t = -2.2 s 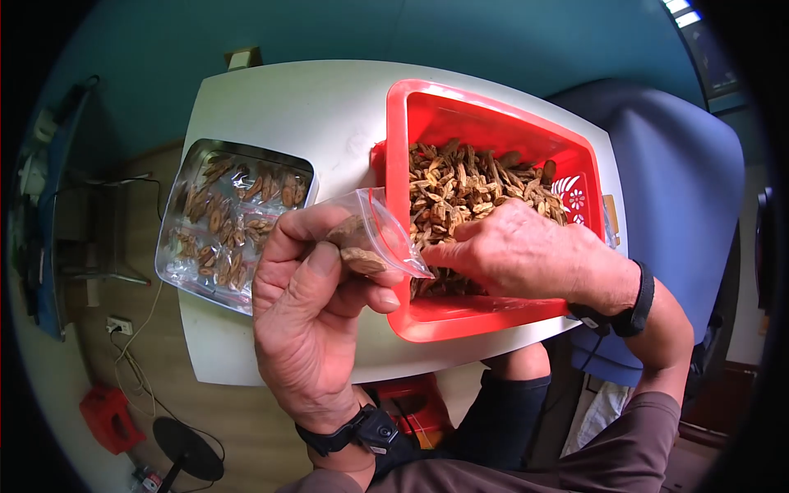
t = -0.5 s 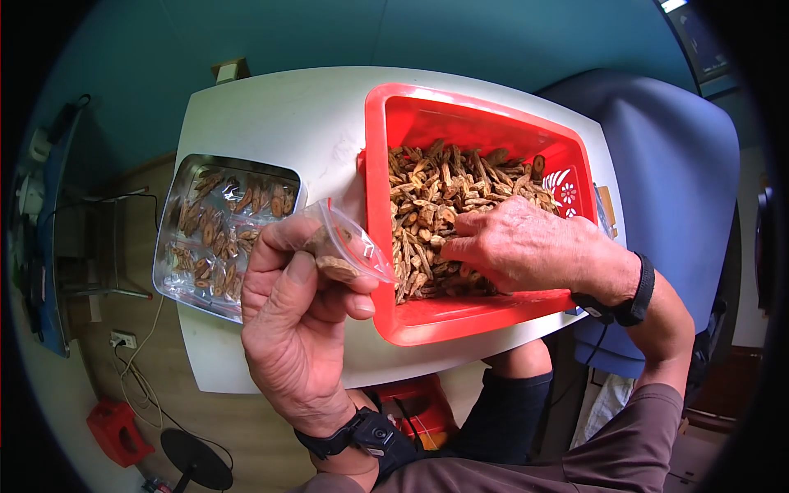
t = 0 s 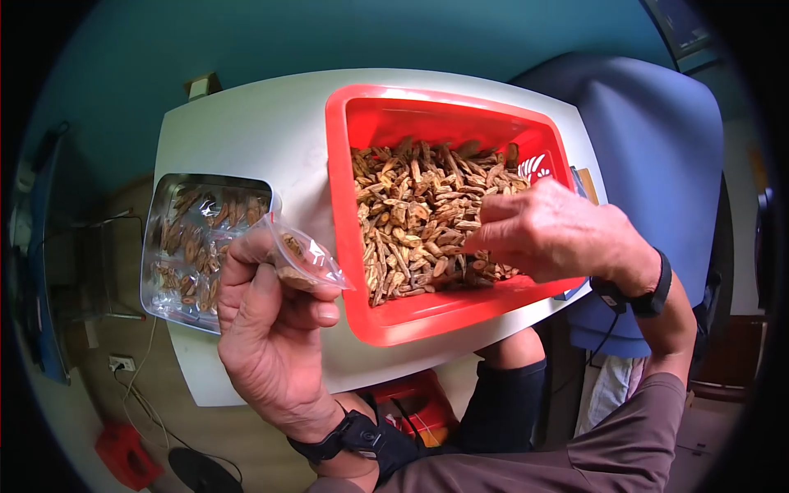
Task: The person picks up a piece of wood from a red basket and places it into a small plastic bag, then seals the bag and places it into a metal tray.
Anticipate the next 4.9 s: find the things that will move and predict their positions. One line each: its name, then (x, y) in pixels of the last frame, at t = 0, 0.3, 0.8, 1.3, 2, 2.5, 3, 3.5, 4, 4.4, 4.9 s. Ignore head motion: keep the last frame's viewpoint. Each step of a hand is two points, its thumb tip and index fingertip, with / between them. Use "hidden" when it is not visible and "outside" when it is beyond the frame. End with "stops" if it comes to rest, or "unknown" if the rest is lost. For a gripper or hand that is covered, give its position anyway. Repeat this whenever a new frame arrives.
small clear zip bag of wood pieces: (302, 259) (313, 259) (397, 273) (471, 274) (496, 264) (511, 276) stops
small brown wood slice: hidden hidden hidden (548, 244) (558, 260) (566, 269) (545, 281) (528, 281) (530, 281) hidden hidden
left hand: (251, 277)/(261, 224) (262, 273)/(273, 223) (346, 277)/(351, 238) (436, 277)/(435, 252) (469, 266)/(457, 244) (485, 278)/(484, 253) (496, 283)/(492, 259) (491, 280)/(486, 256) (495, 283)/(491, 259) (496, 281)/(488, 254) (499, 287)/(489, 248)
right hand: (502, 251)/(479, 244) (504, 266)/(489, 252) (529, 259)/(520, 247) (558, 246)/(550, 240) (564, 259)/(567, 251) (571, 283)/(590, 273) (555, 291)/(567, 275) (548, 286)/(557, 274) (552, 282)/(564, 249) (543, 280)/(556, 269) (540, 279)/(544, 257)

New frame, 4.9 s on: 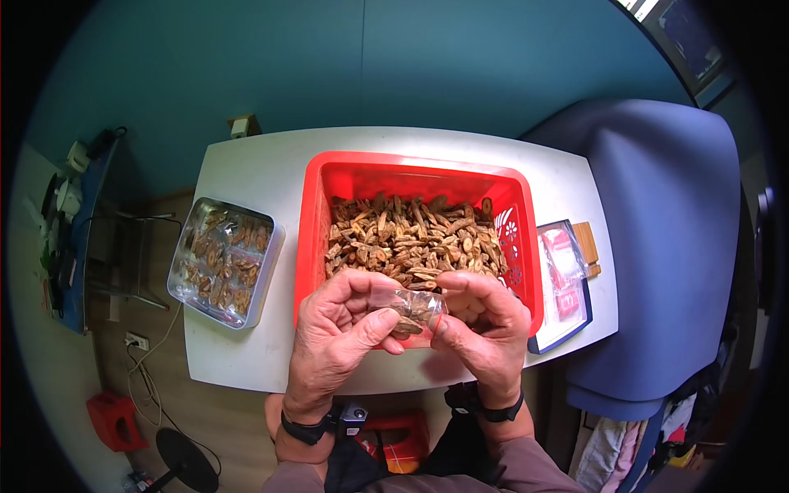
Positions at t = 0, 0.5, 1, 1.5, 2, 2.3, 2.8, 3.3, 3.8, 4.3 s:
small clear zip bag of wood pieces: (411, 311) (416, 325) (411, 331) (407, 336) (412, 351) (412, 351) (410, 336) (423, 338) (434, 342) (430, 337)
left hand: (391, 313)/(392, 283) (403, 329)/(408, 297) (408, 343)/(413, 304) (412, 353)/(408, 325) (412, 356)/(418, 345) (416, 356)/(423, 346) (405, 334)/(407, 324) (411, 334)/(412, 329) (425, 340)/(421, 335) (415, 336)/(419, 325)
right hand: (437, 314)/(442, 296) (433, 335)/(446, 335) (425, 339)/(438, 338) (428, 341)/(433, 333) (426, 352)/(432, 343) (432, 347)/(437, 334) (420, 347)/(430, 319) (433, 335)/(441, 327) (440, 338)/(449, 334) (442, 333)/(452, 330)

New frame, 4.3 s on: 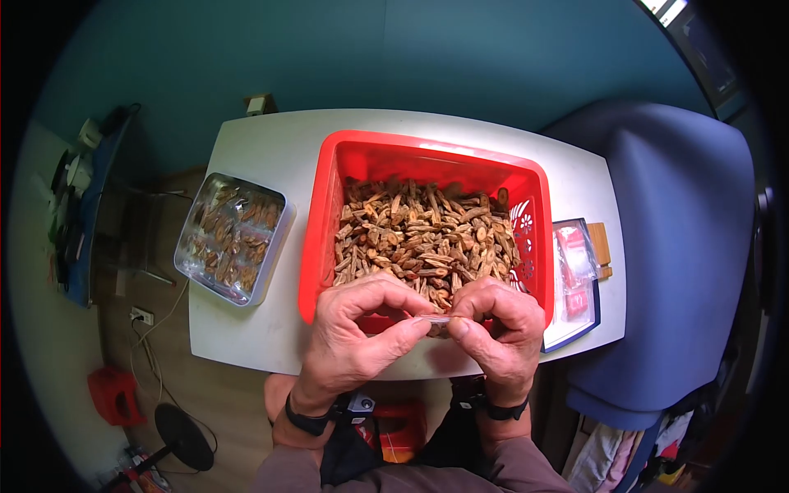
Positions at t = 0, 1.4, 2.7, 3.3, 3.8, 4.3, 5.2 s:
left hand: (422, 323)/(427, 311) (429, 333)/(423, 322) (422, 318)/(426, 312) (423, 328)/(415, 324) (425, 325)/(424, 320) (424, 327)/(422, 322) (418, 321)/(418, 316)
right hand: (450, 322)/(461, 319) (449, 329)/(456, 328) (455, 318)/(460, 317) (435, 327)/(444, 325) (453, 320)/(455, 318) (442, 331)/(446, 325) (462, 323)/(463, 321)

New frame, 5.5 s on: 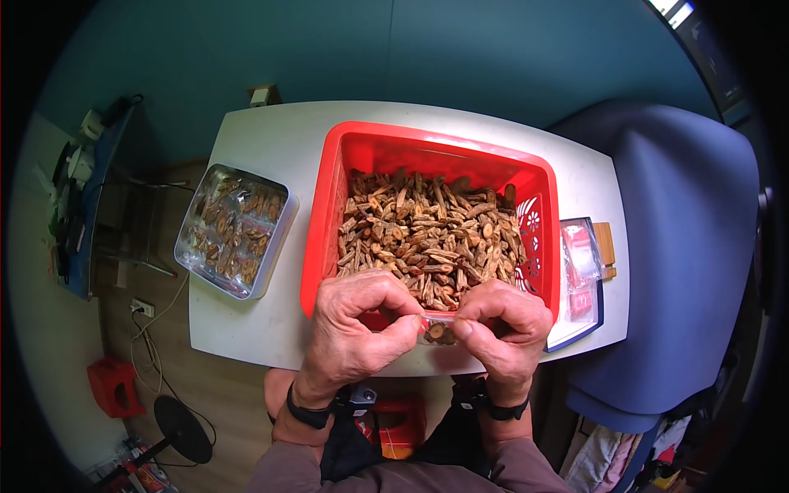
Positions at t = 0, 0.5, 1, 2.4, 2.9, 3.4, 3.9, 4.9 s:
small clear zip bag of wood pieces: (440, 329) (436, 338) (236, 283) (220, 217) hidden hidden hidden hidden
left hand: (416, 318)/(415, 318) (422, 330)/(425, 327) (221, 288)/(218, 281) (206, 198)/(210, 195) (225, 198)/(221, 191) (368, 286)/(367, 256) (450, 314)/(455, 289) (426, 300)/(427, 266)
right hand: (460, 322)/(462, 320) (445, 335)/(453, 329) (424, 357)/(423, 350) (407, 360)/(398, 354) (408, 362)/(402, 355) (415, 363)/(405, 357) (502, 350)/(503, 345) (545, 276)/(552, 258)

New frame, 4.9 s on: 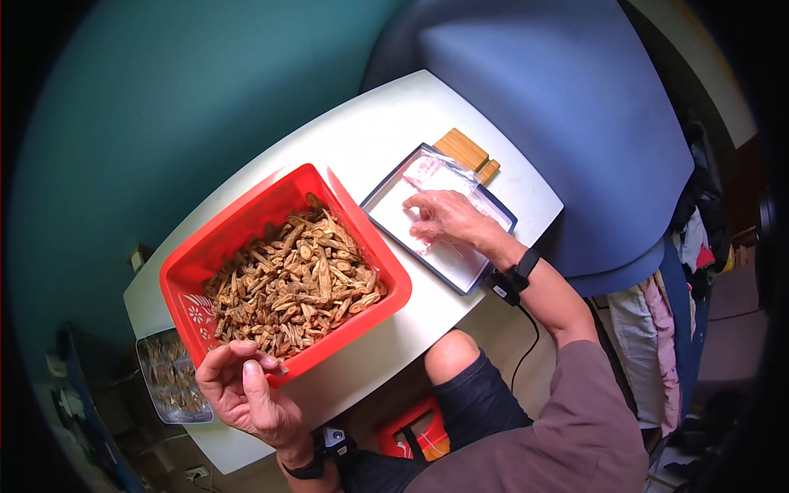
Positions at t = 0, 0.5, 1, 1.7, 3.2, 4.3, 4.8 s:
empty small clear zip bag: hidden (424, 227) (446, 205) (449, 240) outside outside (452, 491)
left hand: (249, 366)/(222, 347) (253, 365)/(226, 345) (288, 385)/(275, 373) (461, 250)/(441, 238) outside outside outside
right hand: (411, 232)/(410, 209) (417, 211)/(418, 208) (447, 192)/(443, 200) (457, 220)/(454, 224) outside outside/(444, 491) (456, 492)/(452, 490)

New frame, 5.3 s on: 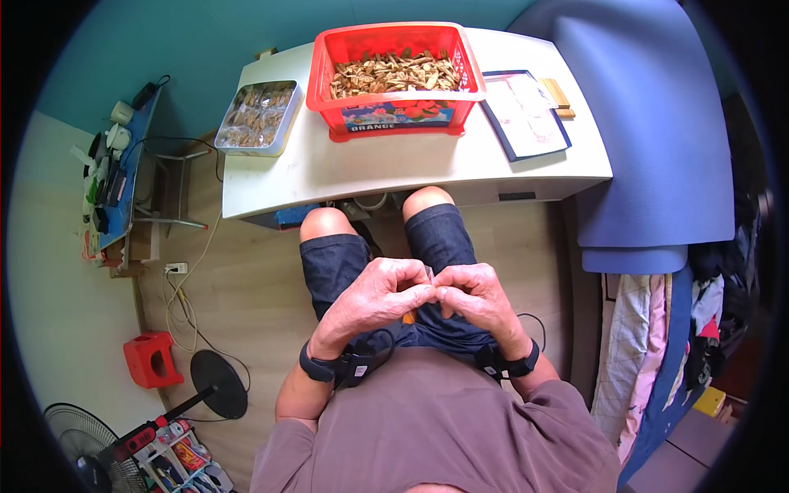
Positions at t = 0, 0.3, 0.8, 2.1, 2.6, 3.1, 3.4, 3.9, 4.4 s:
empty small clear zip bag: (430, 277) (434, 284) (435, 280) (437, 268) (441, 269) (436, 266) (433, 264) (428, 264) (424, 255)
left hand: (435, 292)/(426, 300) (434, 294)/(426, 299) (436, 298)/(424, 296) (444, 300)/(428, 296) (448, 291)/(434, 293) (441, 286)/(428, 293) (439, 288)/(430, 293) (435, 284)/(429, 288) (430, 280)/(430, 281)
right hand: (436, 291)/(432, 294) (437, 290)/(432, 293) (438, 286)/(438, 298) (439, 284)/(442, 288) (448, 268)/(446, 284) (444, 268)/(442, 282) (441, 268)/(441, 283) (436, 279)/(441, 281) (441, 281)/(440, 269)

